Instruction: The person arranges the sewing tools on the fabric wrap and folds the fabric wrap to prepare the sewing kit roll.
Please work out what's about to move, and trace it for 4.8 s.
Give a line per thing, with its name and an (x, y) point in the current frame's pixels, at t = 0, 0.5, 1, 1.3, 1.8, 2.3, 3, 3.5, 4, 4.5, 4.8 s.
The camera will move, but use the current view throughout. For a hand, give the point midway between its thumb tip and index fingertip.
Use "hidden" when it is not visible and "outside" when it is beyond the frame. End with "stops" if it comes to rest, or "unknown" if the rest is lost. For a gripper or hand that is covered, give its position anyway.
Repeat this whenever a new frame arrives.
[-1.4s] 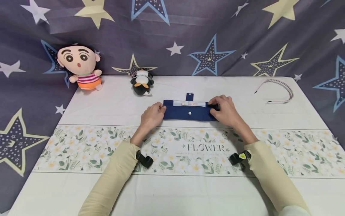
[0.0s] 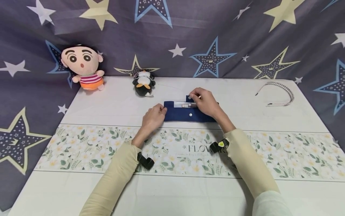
right hand: (187, 96) (185, 107) (185, 111) (185, 112) (187, 113) (187, 114) (187, 120) (188, 120) (215, 110) (217, 113) (217, 113)

